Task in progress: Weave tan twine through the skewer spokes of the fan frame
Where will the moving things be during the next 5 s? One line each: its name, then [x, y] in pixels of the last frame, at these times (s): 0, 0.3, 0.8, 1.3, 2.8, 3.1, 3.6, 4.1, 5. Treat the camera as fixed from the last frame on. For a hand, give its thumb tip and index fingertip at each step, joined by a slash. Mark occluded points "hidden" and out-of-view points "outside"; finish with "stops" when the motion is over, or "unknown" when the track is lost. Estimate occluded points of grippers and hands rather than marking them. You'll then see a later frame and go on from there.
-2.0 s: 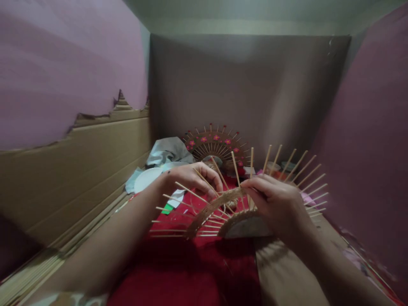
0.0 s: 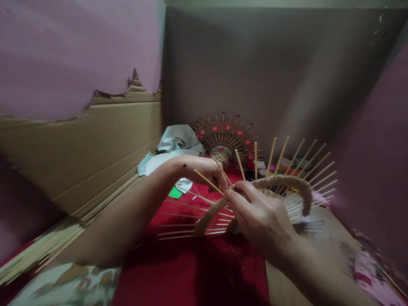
woven skewer fan frame: [255, 196] [260, 194] [259, 195] [263, 195] [253, 204] [254, 203] [256, 202] [250, 203] [241, 195]
tan twine: [226, 185] [206, 193] [194, 188] [195, 186] [225, 195] [226, 197] [227, 196] [221, 191] [207, 187]
left hand: [218, 192]/[223, 202] [196, 187]/[196, 193] [175, 191]/[173, 195] [181, 185]/[174, 187] [222, 207]/[225, 203] [221, 207]/[225, 206] [225, 205]/[224, 207] [222, 195]/[220, 198] [206, 190]/[205, 195]
right hand: [235, 201]/[226, 194] [235, 196]/[228, 195] [235, 196]/[229, 196] [238, 195]/[232, 193] [242, 193]/[237, 195] [242, 192]/[237, 195] [242, 192]/[234, 188] [238, 192]/[228, 189] [215, 183]/[211, 178]

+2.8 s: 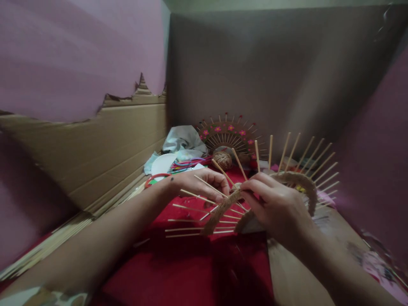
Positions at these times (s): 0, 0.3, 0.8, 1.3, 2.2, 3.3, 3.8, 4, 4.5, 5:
woven skewer fan frame: [255, 201] [256, 200] [258, 199] [253, 200] [244, 193] [244, 187] [246, 187] [246, 185] [250, 174] [251, 172]
tan twine: [228, 192] [229, 194] [231, 193] [225, 188] [209, 183] [193, 175] [203, 178] [207, 179] [202, 186] [194, 171]
left hand: [225, 204]/[228, 200] [224, 203]/[228, 203] [228, 201]/[227, 204] [225, 192]/[223, 196] [209, 188]/[208, 193] [184, 179]/[179, 185] unknown
right hand: [245, 189]/[240, 192] [245, 189]/[240, 192] [245, 189]/[236, 186] [240, 189]/[231, 187] [219, 181]/[214, 177] [222, 172]/[218, 173] [222, 172]/[220, 173] [222, 169]/[221, 170] [228, 156]/[227, 158] [229, 154]/[226, 158]

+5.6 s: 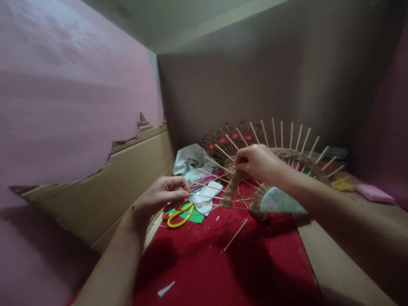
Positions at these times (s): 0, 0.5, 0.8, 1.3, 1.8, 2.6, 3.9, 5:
woven skewer fan frame: [269, 184] [270, 184] [269, 183] [270, 184] [270, 181] [274, 170] [292, 163] [290, 189]
tan twine: [201, 201] [192, 211] [191, 212] [198, 244] [202, 247] [211, 254] [211, 254] [251, 248]
left hand: [191, 195]/[188, 198] [186, 195]/[183, 199] [186, 199]/[184, 203] [219, 213]/[219, 214] [213, 209]/[219, 194] [217, 188]/[212, 198] [223, 198]/[217, 203] [237, 212]/[237, 221]
right hand: [238, 165]/[235, 168] [239, 165]/[235, 168] [239, 166]/[235, 169] [237, 165]/[233, 168] [238, 159]/[234, 161] [236, 179]/[229, 180] [260, 195]/[262, 187] [243, 211]/[246, 207]

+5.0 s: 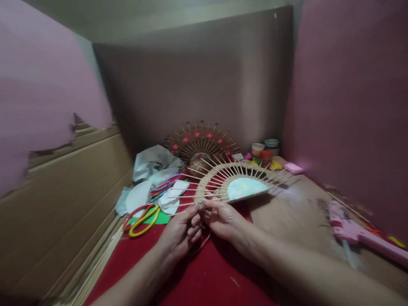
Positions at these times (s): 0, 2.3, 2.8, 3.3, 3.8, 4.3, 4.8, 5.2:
tan twine: [203, 231] hidden [181, 205] [194, 201] [197, 195] [186, 195] [191, 193] [200, 181]
right hand: [202, 203]/[206, 199] [209, 214]/[214, 206] [210, 216]/[209, 203] [210, 215]/[206, 198] [210, 210]/[207, 200] [211, 211]/[207, 204] [211, 212]/[207, 202] [210, 215]/[205, 204]

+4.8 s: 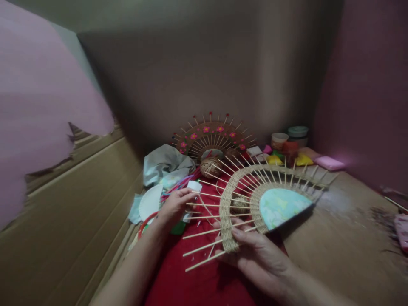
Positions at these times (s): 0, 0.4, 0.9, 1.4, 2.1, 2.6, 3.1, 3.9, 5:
woven skewer fan frame: [265, 190] [262, 189] [260, 190] [262, 187] [265, 192] [256, 197] [253, 197] [254, 197] [251, 196]
tan twine: [205, 207] [215, 195] [207, 204] [212, 209] [206, 204] [214, 192] [205, 201] stops
left hand: [199, 195]/[198, 196] [222, 187]/[221, 190] [210, 188]/[212, 182] [205, 204]/[208, 208] [192, 184]/[191, 186] [222, 188]/[220, 189] [201, 181]/[199, 186] [191, 176]/[190, 178] [206, 177]/[206, 177]
right hand: [232, 231]/[225, 216] [231, 236]/[223, 219] [231, 238]/[224, 217] [233, 236]/[225, 216] [242, 246]/[232, 232] [241, 269]/[223, 248] [239, 273]/[221, 255] [242, 274]/[220, 251] [243, 288]/[218, 266]

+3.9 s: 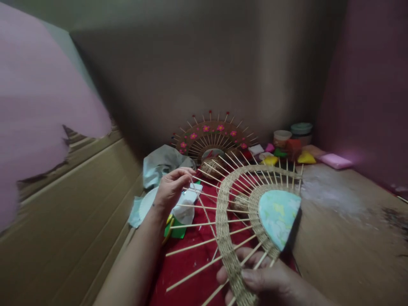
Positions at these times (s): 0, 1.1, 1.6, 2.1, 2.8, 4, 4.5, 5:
woven skewer fan frame: [258, 199] [254, 199] [255, 200] [256, 198] [261, 192] [299, 186] [290, 215] [229, 255]
tan twine: [203, 205] [205, 205] hidden hidden [199, 180] [195, 177] [184, 194] [214, 205]
left hand: [191, 177]/[190, 179] [207, 178]/[207, 178] unknown
right hand: [247, 284]/[223, 257] [248, 301]/[221, 274] [249, 296]/[221, 269] [253, 300]/[219, 268] [247, 298]/[217, 264] [205, 251]/[199, 230] unknown

